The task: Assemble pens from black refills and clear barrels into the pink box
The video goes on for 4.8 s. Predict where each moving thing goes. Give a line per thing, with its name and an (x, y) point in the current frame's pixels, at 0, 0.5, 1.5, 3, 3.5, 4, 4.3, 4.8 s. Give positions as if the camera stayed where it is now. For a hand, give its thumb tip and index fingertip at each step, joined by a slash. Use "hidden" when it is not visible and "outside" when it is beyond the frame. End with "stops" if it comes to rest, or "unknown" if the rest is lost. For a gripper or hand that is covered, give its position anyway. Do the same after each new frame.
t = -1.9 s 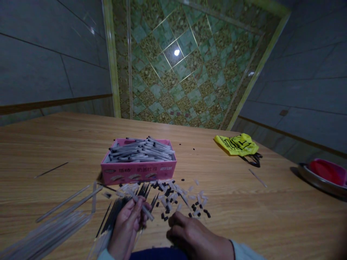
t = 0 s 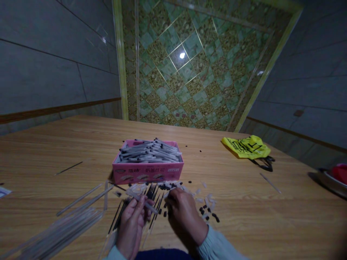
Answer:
black pen refill: hidden (153, 213) (168, 206) hidden hidden hidden hidden hidden
small pen end plug: hidden hidden hidden hidden hidden hidden (164, 189) (162, 199)
left hand: (146, 198)/(147, 198) (140, 198)/(142, 197) (136, 200)/(137, 196) (139, 201)/(139, 200) (141, 202)/(140, 200) (142, 202)/(141, 200) (143, 200)/(142, 199) (145, 198)/(144, 198)
right hand: (171, 199)/(170, 201) (155, 227)/(151, 229) (183, 211)/(182, 211) (169, 235)/(165, 227) (160, 216)/(157, 217) (170, 196)/(166, 189) (169, 194)/(165, 194) (165, 199)/(163, 197)

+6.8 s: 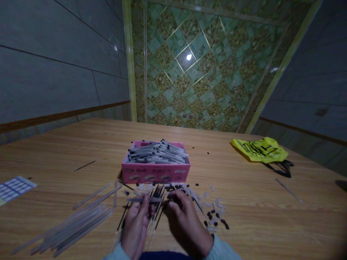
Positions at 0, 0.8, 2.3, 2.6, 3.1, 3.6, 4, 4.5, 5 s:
left hand: (150, 197)/(151, 199) (151, 198)/(152, 200) (152, 198)/(152, 201) (153, 199)/(152, 201) (153, 198)/(152, 201) (153, 199)/(152, 200) stops
right hand: (170, 205)/(166, 201) (171, 201)/(170, 196) (168, 205)/(168, 200) (169, 206)/(171, 200) (167, 206)/(170, 202) (167, 207)/(170, 205) (168, 203)/(171, 205) (169, 204)/(170, 217) (168, 205)/(170, 215)

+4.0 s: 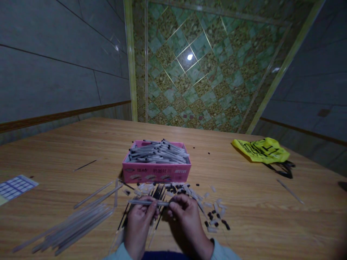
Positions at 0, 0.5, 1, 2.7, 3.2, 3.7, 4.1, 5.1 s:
clear pen barrel: (149, 203) (149, 203) (149, 202) hidden hidden (162, 205) (163, 206) (163, 213)
clear pen cap: hidden hidden hidden hidden (179, 189) (177, 196) (176, 197) (177, 205)
right hand: (169, 203)/(171, 205) (169, 204)/(170, 217) (168, 205)/(170, 215) (170, 202)/(169, 201) (183, 186)/(180, 186) (180, 189)/(179, 193) (179, 194)/(175, 198) (177, 196)/(179, 210)

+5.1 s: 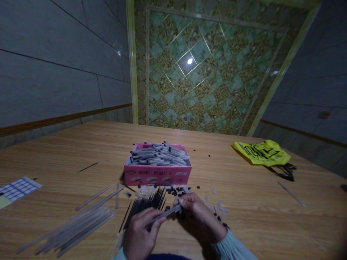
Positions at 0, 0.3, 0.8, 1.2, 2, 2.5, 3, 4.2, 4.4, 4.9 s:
clear pen barrel: (164, 214) (171, 181) (174, 149) hidden hidden hidden hidden hidden hidden hidden
clear pen cap: (177, 207) (186, 179) hidden hidden hidden hidden hidden hidden hidden hidden
clear pen barrel: hidden hidden hidden hidden hidden (147, 198) (143, 201) (149, 205) (152, 207) (144, 200)
black pen refill: hidden hidden hidden hidden (159, 225) (162, 215) (181, 208) (172, 217) (164, 212) hidden
left hand: (163, 217)/(167, 216) (156, 205)/(152, 189) (156, 206)/(160, 198) (152, 204)/(157, 199) (98, 223)/(109, 220) (147, 195)/(146, 192) (141, 201)/(140, 194) (155, 208)/(154, 203) (153, 208)/(153, 203) (144, 206)/(142, 198)
right hand: (177, 197)/(180, 212) (191, 175)/(188, 176) (186, 144)/(185, 145) (188, 150)/(185, 150) (169, 216)/(164, 218) (158, 238)/(154, 240) (187, 209)/(183, 209) (179, 218)/(171, 219) (174, 212)/(170, 205) (188, 203)/(186, 205)

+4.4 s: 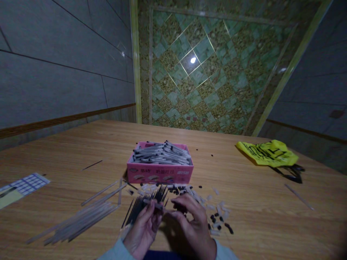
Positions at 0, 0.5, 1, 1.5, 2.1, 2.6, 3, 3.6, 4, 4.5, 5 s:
clear pen barrel: (153, 204) (146, 198) (146, 198) (148, 201) (151, 204) stops
small pen end plug: hidden hidden hidden (176, 205) (171, 209) stops
left hand: (155, 206)/(154, 201) (145, 203)/(144, 195) (146, 202)/(144, 197) (156, 200)/(154, 200) (159, 201)/(155, 203) (163, 204)/(155, 203) stops
right hand: (175, 210)/(171, 204) (190, 202)/(187, 204) (184, 213)/(176, 212) (173, 207)/(174, 205) (172, 212)/(172, 212) (171, 210)/(174, 217) (171, 207)/(172, 215) (172, 208)/(172, 218) (172, 208)/(173, 220) (172, 209)/(173, 220) (175, 204)/(174, 219)

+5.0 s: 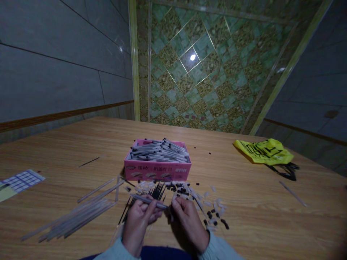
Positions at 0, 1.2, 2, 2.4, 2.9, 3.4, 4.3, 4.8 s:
clear pen barrel: (150, 201) (149, 194) (156, 204) (158, 206) (158, 207) (161, 210) (165, 188) (167, 148)
clear pen cap: hidden hidden (176, 196) (177, 193) (176, 195) (174, 201) (179, 186) hidden
left hand: (159, 200)/(153, 199) (150, 197)/(153, 196) (159, 205)/(161, 200) (160, 206)/(162, 204) (161, 206)/(163, 205) (163, 208)/(162, 215) (152, 202)/(151, 186) (148, 201)/(151, 196)
right hand: (172, 200)/(172, 216) (188, 197)/(184, 197) (180, 197)/(177, 195) (181, 192)/(179, 188) (181, 193)/(176, 192) (176, 200)/(173, 202) (182, 184)/(179, 183) (180, 152)/(178, 150)

